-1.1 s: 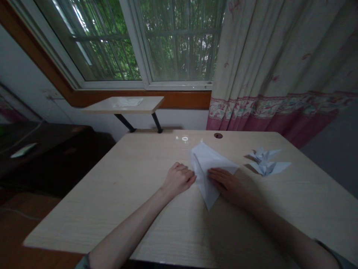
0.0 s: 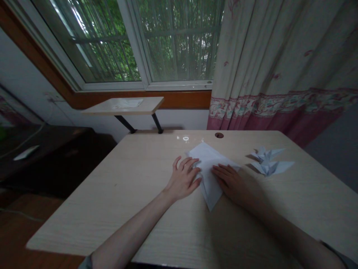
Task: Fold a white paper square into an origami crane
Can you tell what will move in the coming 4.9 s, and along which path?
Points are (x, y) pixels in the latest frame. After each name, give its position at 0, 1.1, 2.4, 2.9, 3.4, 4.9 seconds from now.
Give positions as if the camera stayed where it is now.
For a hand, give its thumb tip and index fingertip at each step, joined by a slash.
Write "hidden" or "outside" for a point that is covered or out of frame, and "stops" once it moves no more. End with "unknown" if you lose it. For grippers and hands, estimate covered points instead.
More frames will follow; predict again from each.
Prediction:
partly folded white paper square: (208, 167) (206, 164) (205, 161) (206, 159) (206, 160) (202, 165)
left hand: (200, 178)/(201, 172) (208, 190)/(206, 186) (200, 177)/(201, 176) (196, 172)/(197, 171) (197, 172)/(197, 170) (200, 179)/(204, 173)
right hand: (219, 178)/(211, 172) (220, 178)/(211, 171) (217, 185)/(207, 177) (221, 172)/(223, 177) (226, 168)/(226, 161) (219, 176)/(215, 166)

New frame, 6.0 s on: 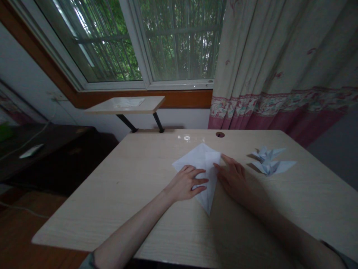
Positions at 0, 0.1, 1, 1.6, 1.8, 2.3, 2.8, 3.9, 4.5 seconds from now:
right hand: (222, 173)/(214, 166) (223, 173)/(214, 166) (224, 172)/(221, 173) (222, 172)/(220, 173) (222, 173)/(220, 174) (222, 173)/(221, 176) (219, 178)/(217, 182) (219, 177)/(221, 182) (216, 190)/(219, 196)

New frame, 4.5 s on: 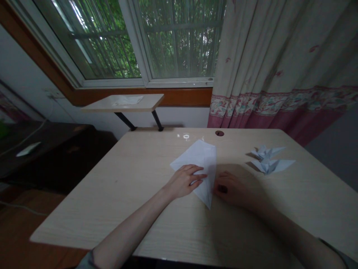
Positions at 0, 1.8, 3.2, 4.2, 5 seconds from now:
partly folded white paper square: (199, 165) (199, 165) (202, 167) (201, 160) (203, 158)
left hand: (202, 182)/(208, 178) (199, 180)/(207, 178) (191, 166)/(196, 173) (197, 196)/(213, 186) (204, 181)/(205, 174)
right hand: (215, 189)/(218, 194) (212, 191)/(212, 197) (223, 174)/(213, 165) (223, 173)/(215, 168) (219, 173)/(214, 169)

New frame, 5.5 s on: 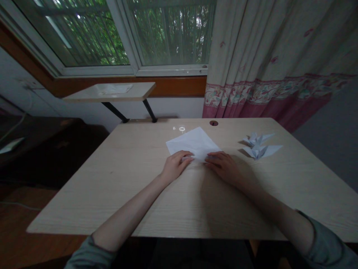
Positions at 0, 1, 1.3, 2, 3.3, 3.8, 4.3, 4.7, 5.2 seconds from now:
partly folded white paper square: (195, 146) (194, 149) (194, 148) (198, 149) (205, 152) stops
left hand: (192, 159)/(192, 156) (185, 157)/(193, 151) (196, 166)/(202, 160) (193, 165)/(199, 163) (189, 167)/(198, 165) (191, 163)/(196, 161) (193, 162)/(192, 162) stops

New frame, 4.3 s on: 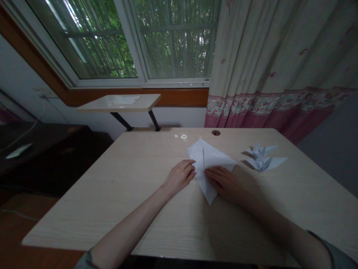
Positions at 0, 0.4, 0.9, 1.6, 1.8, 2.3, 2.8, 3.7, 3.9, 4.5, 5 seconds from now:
left hand: (195, 173)/(195, 173) (195, 172)/(194, 172) (195, 172)/(192, 172) (199, 182)/(190, 182) (200, 186)/(189, 184) (203, 194)/(192, 189) (207, 206)/(195, 196) (203, 184)/(193, 187) (202, 182)/(197, 185) (201, 180)/(200, 180) (205, 189)/(203, 186)

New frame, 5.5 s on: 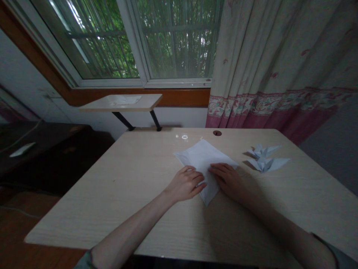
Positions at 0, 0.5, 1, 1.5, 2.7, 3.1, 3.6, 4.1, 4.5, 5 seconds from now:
partly folded white paper square: (205, 164) (202, 162) (203, 161) (203, 161) (205, 158) (204, 157) (203, 157) (203, 158) (202, 159) (200, 161)
left hand: (206, 185)/(204, 182) (202, 176)/(200, 175) (203, 179)/(199, 167) (204, 183)/(200, 174) (195, 170)/(196, 168) (194, 169)/(198, 164) (195, 171)/(199, 163) (196, 171)/(200, 164) (202, 180)/(204, 172) (205, 188)/(207, 181)
right hand: (218, 176)/(208, 171) (216, 175)/(208, 171) (214, 179)/(206, 174) (213, 179)/(206, 174) (220, 166)/(220, 164) (222, 167)/(227, 154) (218, 171)/(209, 163) (214, 174)/(206, 168) (216, 172)/(209, 167) (217, 171)/(211, 166)

